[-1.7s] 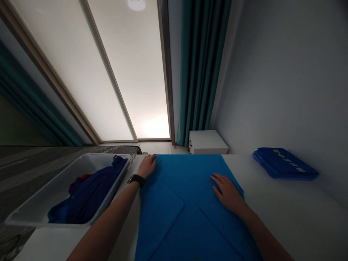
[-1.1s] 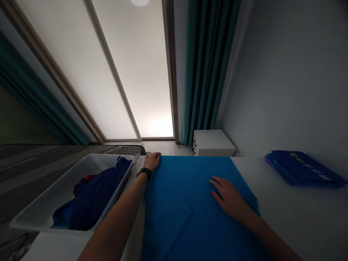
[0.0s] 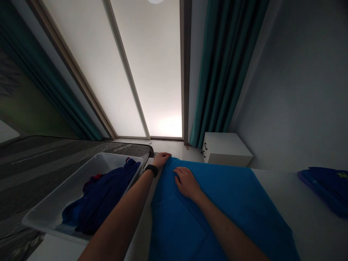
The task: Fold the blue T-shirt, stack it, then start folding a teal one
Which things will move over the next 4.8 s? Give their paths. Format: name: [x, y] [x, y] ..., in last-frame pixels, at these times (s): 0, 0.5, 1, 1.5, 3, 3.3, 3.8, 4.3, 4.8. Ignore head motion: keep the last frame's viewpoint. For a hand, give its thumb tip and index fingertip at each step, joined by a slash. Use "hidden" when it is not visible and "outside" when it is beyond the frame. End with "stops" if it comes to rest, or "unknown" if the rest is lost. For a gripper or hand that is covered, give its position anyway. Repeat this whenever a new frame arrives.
left hand: [170, 155]/[171, 156] [173, 168]/[174, 162] [172, 167]/[171, 163] [167, 164]/[168, 162] [186, 172]/[187, 165] [188, 174]/[190, 167] [188, 172]/[189, 173] [177, 164]/[177, 165] [193, 183]/[194, 185]
right hand: [176, 176]/[172, 171] [180, 172]/[175, 172] [181, 168]/[177, 168] [169, 162]/[172, 162] [193, 171]/[186, 162] [193, 172]/[189, 171] [196, 171]/[191, 170] [211, 166]/[208, 166] [213, 195]/[202, 191]

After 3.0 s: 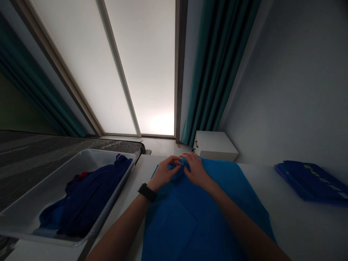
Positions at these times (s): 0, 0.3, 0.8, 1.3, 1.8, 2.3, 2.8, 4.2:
light blue T-shirt: [202, 215] [202, 217] [204, 217] [203, 219] [204, 222] stops
left hand: [179, 167]/[181, 160] [182, 168]/[184, 162] [182, 167]/[183, 168] [171, 159]/[171, 161] [186, 178]/[187, 179] stops
right hand: [186, 166]/[180, 158] [186, 168]/[183, 166] [189, 167]/[184, 166] [203, 162]/[200, 161] [205, 188]/[195, 185] [207, 167]/[198, 168] [223, 187]/[216, 185] [256, 182]/[249, 180]

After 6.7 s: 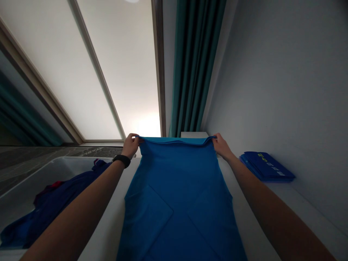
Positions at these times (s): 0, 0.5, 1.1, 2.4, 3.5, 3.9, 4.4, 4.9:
left hand: [139, 138]/[139, 136] [137, 145]/[137, 143] [138, 171]/[139, 171] [135, 174]/[134, 176] [133, 180]/[133, 179] [133, 180]/[134, 180] [133, 179]/[132, 178] [146, 175]/[146, 172]
right hand: [213, 138]/[211, 137] [216, 143]/[215, 143] [220, 177]/[215, 175] [222, 170]/[218, 167] [221, 179]/[218, 178] [221, 179]/[218, 178] [221, 174]/[218, 173] [215, 161]/[211, 161]

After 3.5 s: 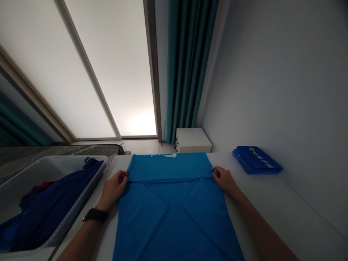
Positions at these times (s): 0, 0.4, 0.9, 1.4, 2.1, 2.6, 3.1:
light blue T-shirt: [175, 207] [175, 208] [175, 206] [175, 203] [174, 194] stops
left hand: [126, 178]/[127, 176] [127, 177]/[127, 178] [126, 177]/[126, 175] [140, 172]/[140, 169] [203, 152]/[207, 156] [202, 151]/[204, 153] [203, 151]/[206, 152]
right hand: [214, 173]/[211, 172] [214, 173]/[211, 172] [214, 169]/[212, 168] [209, 156]/[205, 156] [209, 158]/[205, 160] [213, 158]/[208, 160] [208, 156]/[207, 158]

